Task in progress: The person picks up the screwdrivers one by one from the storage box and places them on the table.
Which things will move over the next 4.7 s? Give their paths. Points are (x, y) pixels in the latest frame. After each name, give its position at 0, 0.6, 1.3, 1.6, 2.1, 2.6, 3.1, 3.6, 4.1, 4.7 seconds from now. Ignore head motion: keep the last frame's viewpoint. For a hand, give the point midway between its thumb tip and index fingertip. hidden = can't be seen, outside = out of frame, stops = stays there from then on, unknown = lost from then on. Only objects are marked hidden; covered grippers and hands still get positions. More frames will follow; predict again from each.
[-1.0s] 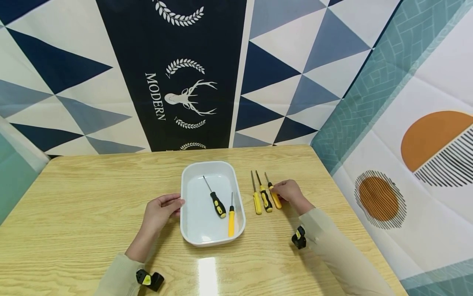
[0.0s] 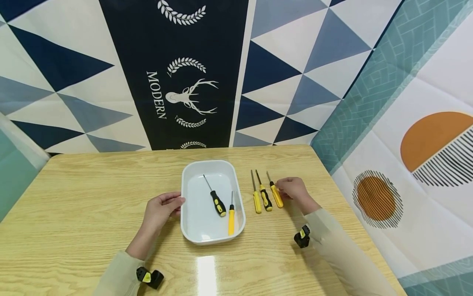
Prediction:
left hand: (190, 196) (187, 195) (185, 194) (186, 195) (186, 195) (188, 191) (191, 191) (202, 190) (212, 188) (219, 193)
right hand: (285, 183) (280, 182) (253, 189) (247, 189) stops

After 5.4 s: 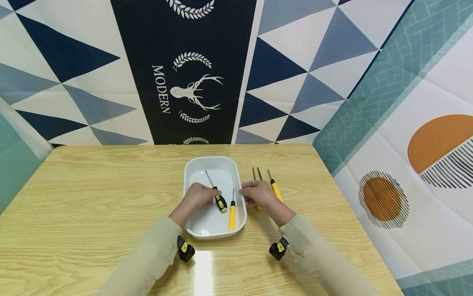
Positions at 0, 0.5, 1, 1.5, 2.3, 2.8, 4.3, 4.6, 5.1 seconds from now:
black-handled screwdriver: (218, 196) (218, 195) (218, 196) (218, 196) (219, 194) (220, 187) (212, 186) (209, 188) (208, 189)

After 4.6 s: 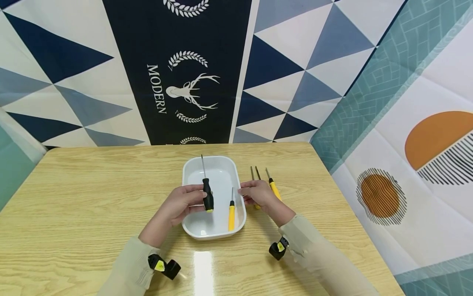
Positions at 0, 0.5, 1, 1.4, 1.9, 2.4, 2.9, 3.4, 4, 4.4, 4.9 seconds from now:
black-handled screwdriver: (207, 188) (206, 190) (203, 189) (195, 192) (183, 193) (168, 196) (148, 201) (138, 204) (133, 206) stops
left hand: (214, 191) (214, 193) (211, 192) (203, 192) (190, 193) (174, 195) (156, 200) (145, 204) (142, 206) stops

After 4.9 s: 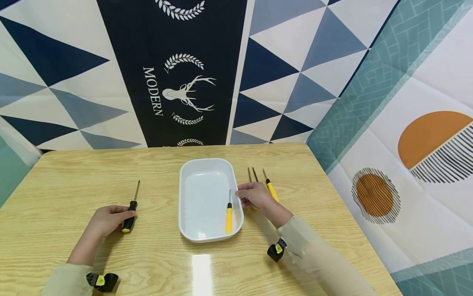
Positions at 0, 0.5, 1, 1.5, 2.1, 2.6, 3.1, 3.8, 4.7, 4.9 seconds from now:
left hand: (139, 211) (139, 211) (137, 211) (136, 211) (132, 201) (140, 196) (160, 193) (191, 192) (222, 200) (227, 202)

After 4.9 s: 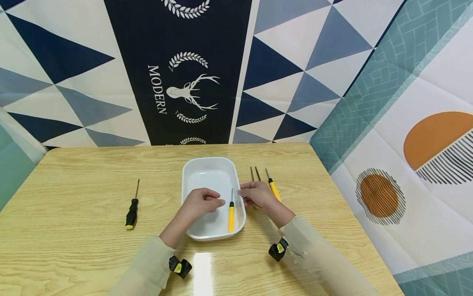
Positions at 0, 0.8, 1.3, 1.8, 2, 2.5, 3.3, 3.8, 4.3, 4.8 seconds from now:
yellow screwdriver with black collar: (231, 213) (231, 213) (231, 214) (231, 214) (231, 214) (231, 213) (226, 205) (225, 198) stops
left hand: (230, 200) (239, 207) (239, 211) (240, 212) (240, 213) (238, 214) (234, 203) (233, 195) stops

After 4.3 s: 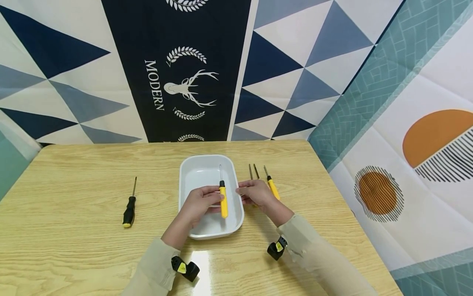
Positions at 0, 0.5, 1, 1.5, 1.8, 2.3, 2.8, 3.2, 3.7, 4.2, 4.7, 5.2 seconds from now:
yellow screwdriver with black collar: (223, 195) (222, 195) (216, 193) (207, 192) (202, 191) (194, 191) (184, 191) (172, 193) (166, 196) (163, 200) stops
left hand: (230, 192) (228, 192) (222, 190) (214, 189) (209, 188) (200, 188) (191, 188) (179, 190) (172, 193) (169, 197) stops

